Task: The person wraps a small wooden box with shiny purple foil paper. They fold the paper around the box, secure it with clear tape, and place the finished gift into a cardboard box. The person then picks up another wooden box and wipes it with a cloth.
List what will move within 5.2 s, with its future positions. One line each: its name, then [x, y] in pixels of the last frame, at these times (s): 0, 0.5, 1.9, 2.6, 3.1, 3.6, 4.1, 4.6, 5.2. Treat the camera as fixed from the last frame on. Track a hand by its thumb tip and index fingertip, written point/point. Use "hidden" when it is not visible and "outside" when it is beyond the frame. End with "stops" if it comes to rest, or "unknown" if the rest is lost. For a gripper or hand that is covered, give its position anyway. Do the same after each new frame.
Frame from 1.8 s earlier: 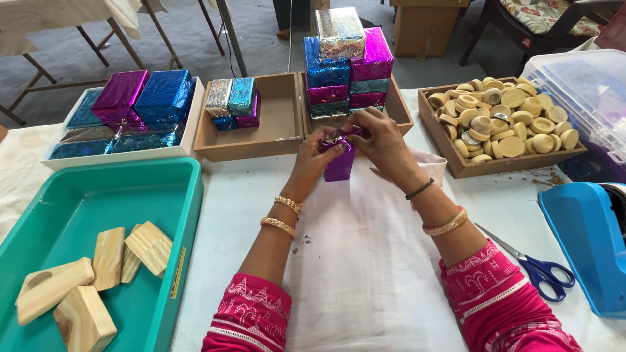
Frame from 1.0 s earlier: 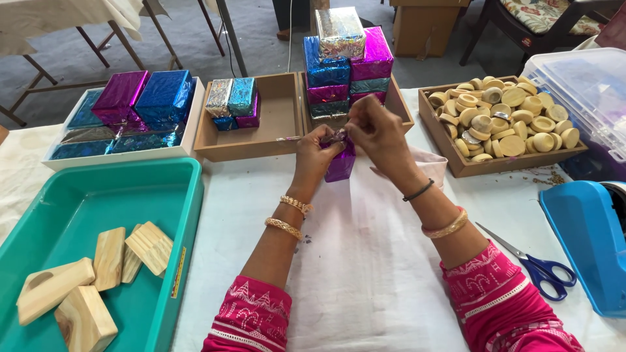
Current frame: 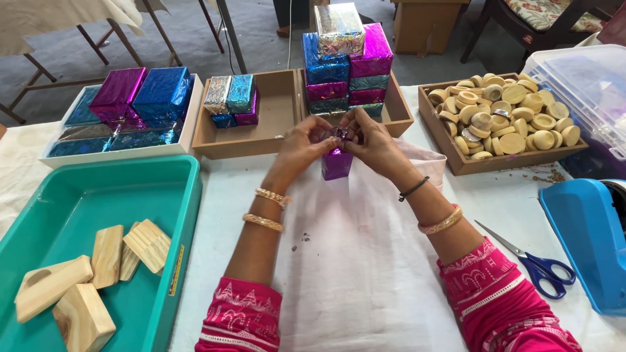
left hand: [337, 139]/[330, 132] [325, 129]/[326, 119] [335, 137]/[327, 133] [336, 136]/[329, 135] [345, 155]/[341, 144] [349, 158]/[346, 138] [349, 158]/[346, 140] [347, 156]/[343, 141] [328, 142]/[333, 125]
right hand: [339, 144]/[344, 127] [340, 144]/[345, 126] [340, 139]/[344, 123] [342, 139]/[342, 117] [345, 139]/[344, 114] [344, 128]/[338, 125] [353, 134]/[344, 117] [351, 147]/[342, 118] [347, 153]/[339, 118]

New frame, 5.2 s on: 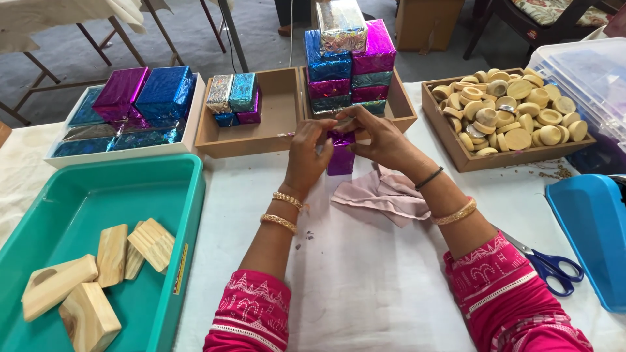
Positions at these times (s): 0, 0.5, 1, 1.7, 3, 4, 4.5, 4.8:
left hand: [329, 140]/[334, 123] [334, 142]/[340, 128] [335, 145]/[337, 137] [333, 146]/[337, 133] stops
right hand: [349, 151]/[340, 116] [349, 148]/[341, 117] [349, 144]/[341, 122] [347, 146]/[341, 123] [351, 141]/[344, 123] [345, 142]/[342, 129] [343, 142]/[342, 132] [343, 143]/[343, 135]

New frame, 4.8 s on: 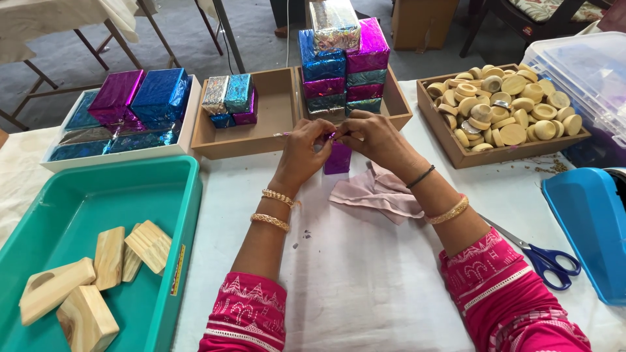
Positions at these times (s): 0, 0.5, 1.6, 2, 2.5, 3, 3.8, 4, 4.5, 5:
piece of clear tape: hidden hidden hidden hidden outside outside [482, 190] [442, 172] [352, 132] [332, 132]
left hand: [331, 141]/[333, 128] [332, 142]/[336, 134] [331, 151]/[333, 139] [328, 153]/[333, 140] [327, 153]/[333, 140] [326, 152]/[334, 139] [323, 160]/[327, 147] [325, 160]/[330, 144] [327, 159]/[335, 140] [327, 160]/[332, 146]
right hand: [340, 141]/[340, 134] [344, 136]/[347, 120] outside outside outside outside outside [620, 285]/outside [358, 136]/[367, 135] [335, 134]/[345, 130]

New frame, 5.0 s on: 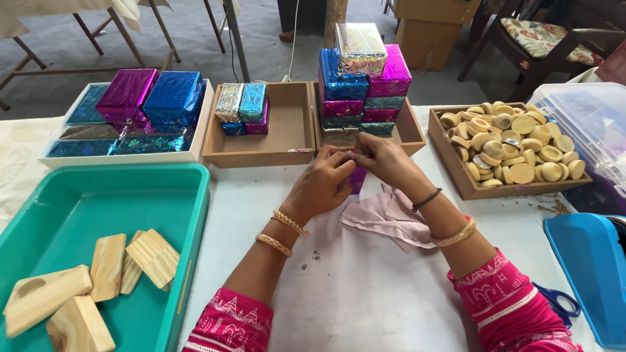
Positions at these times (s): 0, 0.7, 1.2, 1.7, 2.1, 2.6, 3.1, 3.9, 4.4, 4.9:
small box wrapped in purple foil: [354, 174] [356, 172] [355, 170] [340, 162] [327, 150] [330, 178] [334, 181] [342, 176] [343, 171] [338, 168]
left hand: [346, 184]/[352, 170] [344, 180]/[358, 156] [345, 172]/[350, 143] [330, 147]/[328, 143] [311, 156]/[317, 131] [307, 170]/[332, 147] [312, 171]/[336, 151] [323, 169]/[339, 149] [333, 152]/[351, 163] [326, 155]/[341, 157]
right hand: [353, 156]/[363, 153] [366, 160]/[365, 146] [369, 168]/[365, 146] [354, 174]/[350, 152] [349, 186]/[355, 158] [358, 199]/[370, 165] [353, 196]/[356, 164] [344, 186]/[366, 144] [354, 161]/[371, 139] [362, 150]/[363, 149]

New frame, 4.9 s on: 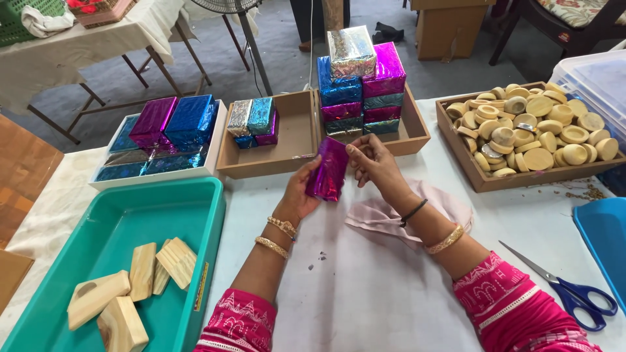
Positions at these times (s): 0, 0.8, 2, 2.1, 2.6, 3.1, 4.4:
small box wrapped in purple foil: [329, 170] [310, 169] [327, 188] [329, 186] [332, 182] [331, 182] [320, 155]
left hand: [317, 158]/[333, 158] [293, 158]/[324, 138] [332, 200]/[339, 161] [332, 198]/[338, 160] [332, 194]/[336, 154] [336, 189]/[335, 149] [307, 147]/[307, 139]
right hand: [348, 150]/[352, 149] [340, 172]/[343, 159] [333, 183]/[329, 168] [333, 187]/[326, 168] [341, 172]/[334, 155] [348, 159]/[345, 144] [341, 160]/[335, 146]

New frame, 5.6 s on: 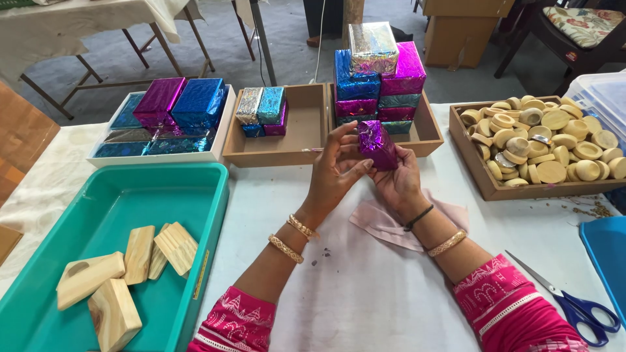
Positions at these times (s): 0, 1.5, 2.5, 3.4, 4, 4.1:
small box wrapped in purple foil: [377, 145] [338, 151] [349, 139] [261, 89] [268, 90] [267, 91]
left hand: [370, 161]/[356, 125] [314, 137]/[330, 134] [323, 143]/[318, 140] [252, 90]/[243, 99] [262, 94]/[259, 99] [263, 93]/[260, 99]
right hand: [399, 146]/[379, 139] [365, 150]/[350, 131] [388, 135]/[368, 136] [351, 175]/[346, 172] stops

